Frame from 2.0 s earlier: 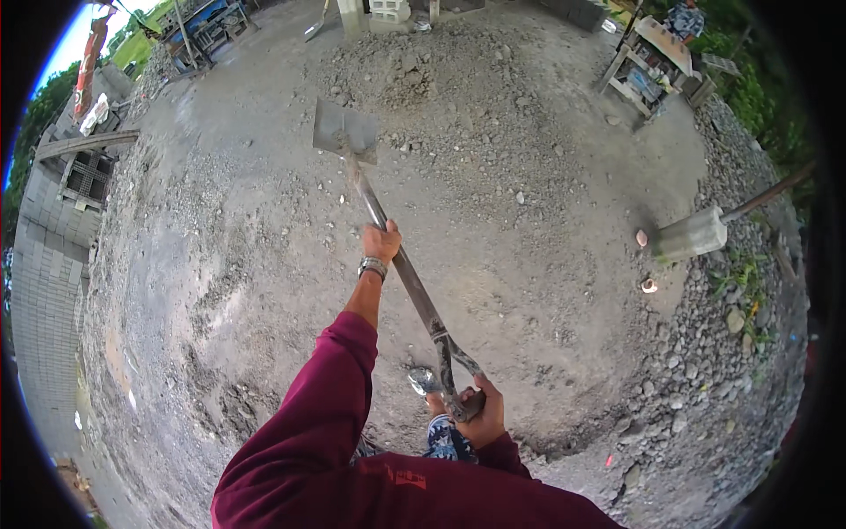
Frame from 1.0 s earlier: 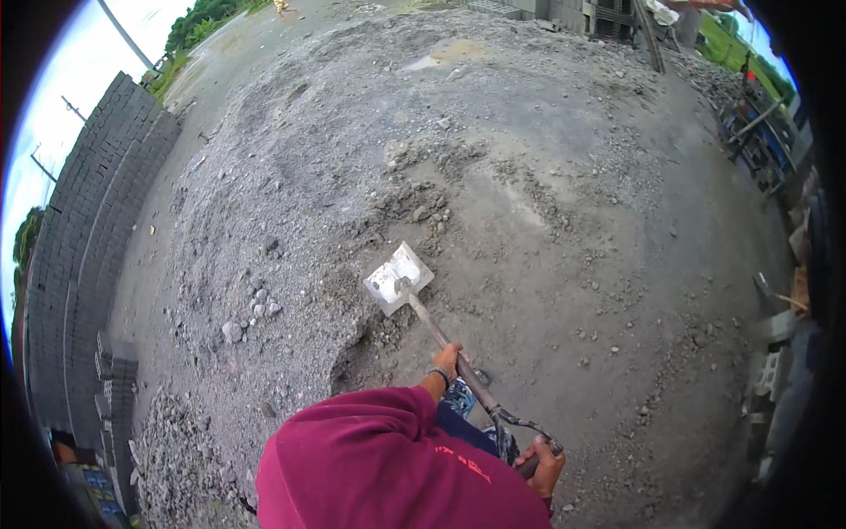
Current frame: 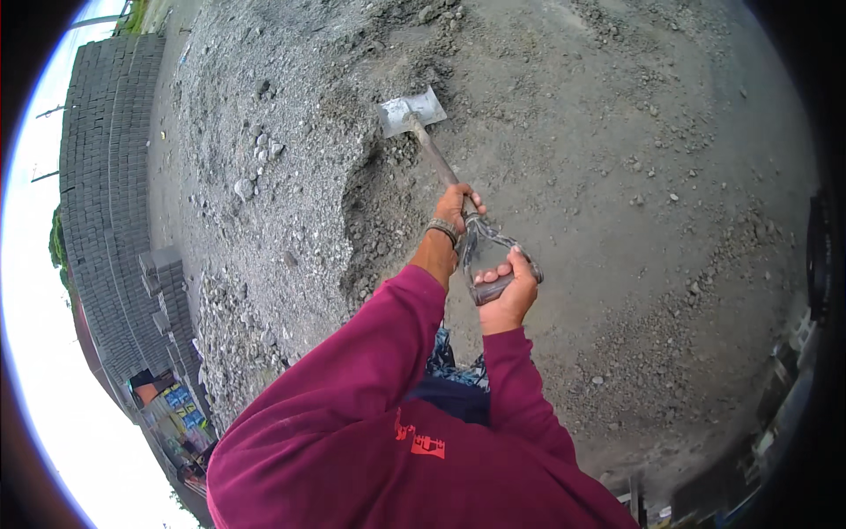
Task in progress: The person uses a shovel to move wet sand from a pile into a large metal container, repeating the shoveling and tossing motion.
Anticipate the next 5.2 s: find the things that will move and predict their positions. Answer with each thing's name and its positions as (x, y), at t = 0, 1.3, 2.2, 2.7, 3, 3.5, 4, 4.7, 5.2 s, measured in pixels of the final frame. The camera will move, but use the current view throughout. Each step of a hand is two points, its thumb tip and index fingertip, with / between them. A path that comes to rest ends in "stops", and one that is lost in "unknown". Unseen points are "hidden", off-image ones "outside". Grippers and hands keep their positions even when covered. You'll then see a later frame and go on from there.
metal shovel with D-handle: (449, 180) (452, 105) (427, 93) (440, 123) (445, 130) (474, 147) (655, 338) (584, 137) (565, 116)
left hand: (472, 182)/(472, 189) (471, 150)/(472, 153) (440, 117)/(441, 119) (452, 134)/(447, 143) (446, 115)/(445, 120) (478, 130)/(477, 136) (646, 353)/(649, 335) (605, 157)/(604, 164) (580, 134)/(584, 141)
right hand: (518, 242)/(513, 255) (543, 146)/(529, 154) (471, 131)/(457, 136) (477, 199)/(472, 203) (492, 217)/(490, 222) (529, 279)/(525, 285) (493, 401)/(486, 403) (698, 286)/(695, 285) (665, 159)/(662, 158)

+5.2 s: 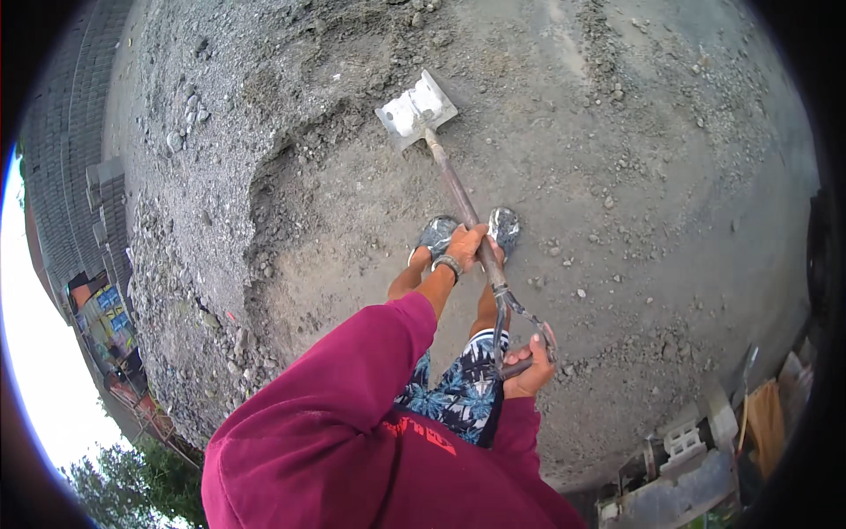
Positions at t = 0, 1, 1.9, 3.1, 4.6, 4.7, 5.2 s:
metal shovel with D-handle: (469, 216) (444, 111) (439, 102) (514, 307) (431, 68) (431, 77) (455, 204)
left hand: (485, 231)/(487, 239) (463, 140)/(464, 145) (435, 76)/(435, 82) (540, 318)/(536, 316) (432, 44)/(430, 46) (431, 52)/(430, 54) (452, 143)/(447, 148)
right hand: (535, 338)/(544, 325) (494, 198)/(508, 186) (528, 221)/(525, 226) (399, 407)/(393, 409) (487, 176)/(487, 180) (489, 196)/(489, 200) (486, 349)/(483, 352)

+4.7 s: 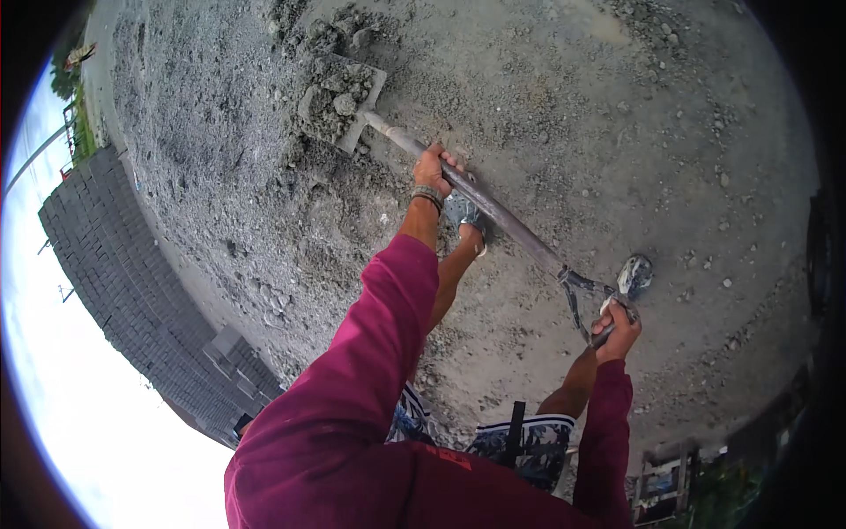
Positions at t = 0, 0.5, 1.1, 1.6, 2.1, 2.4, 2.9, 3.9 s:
metal shovel with D-handle: (469, 192) (588, 367) (719, 425) (696, 496) outside outside outside (647, 524)
left hand: (441, 145)/(442, 151) (554, 294)/(553, 308) (722, 440)/(721, 435) (703, 413)/(695, 386) (407, 467)/(412, 470) (547, 480)/(552, 476) (573, 506)/(575, 496) outside
right hand: (614, 302)/(615, 305) (653, 422)/(650, 424) (561, 490)/(559, 491) outside outside outside (662, 524)/(675, 517) outside

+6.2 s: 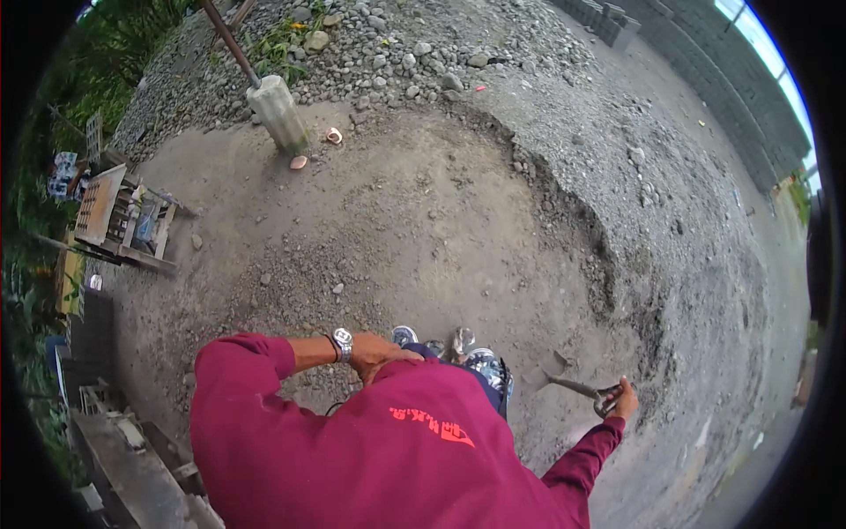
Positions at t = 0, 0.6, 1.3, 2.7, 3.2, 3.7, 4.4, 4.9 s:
metal shovel with D-handle: (576, 386) (546, 335) (389, 183) (281, 208) (289, 238) (212, 204) (174, 252) (136, 267)
left hand: (379, 391)/(419, 359) (397, 408)/(406, 352) (392, 342)/(381, 290) (290, 225)/(305, 222) (314, 264)/(315, 258) (232, 225)/(236, 220) (194, 271)/(197, 264) (154, 277)/(157, 273)
right hand: (625, 375)/(621, 384) (568, 284)/(571, 293) (438, 199)/(444, 189) (267, 153)/(260, 172) (234, 200)/(236, 207) (173, 173)/(172, 180) (140, 219)/(145, 226) (106, 242)/(112, 245)

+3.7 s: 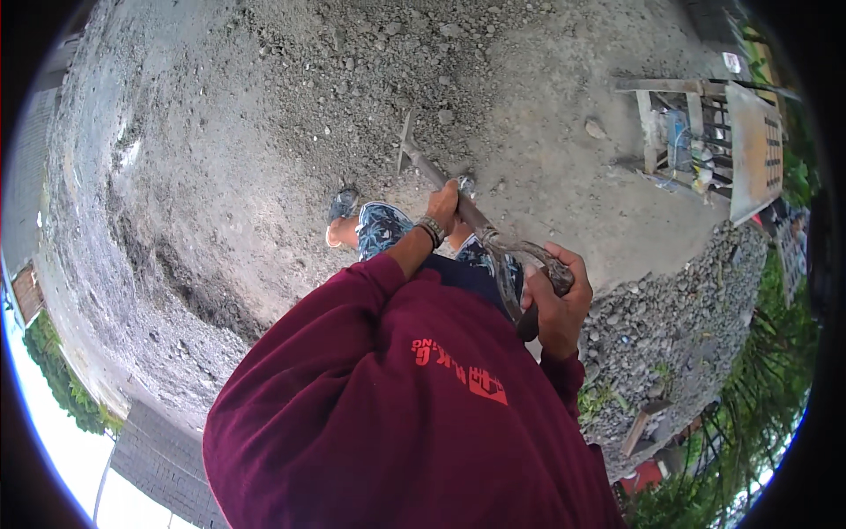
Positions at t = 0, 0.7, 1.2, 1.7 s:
metal shovel with D-handle: (464, 208) (539, 90) (637, 47) outside
left hand: (454, 179)/(458, 189) (502, 79)/(507, 92) (604, 47)/(603, 57) outside
right hand: (532, 266)/(545, 244) (642, 129)/(632, 118) (716, 73)/(704, 73) (709, 34)/(707, 39)

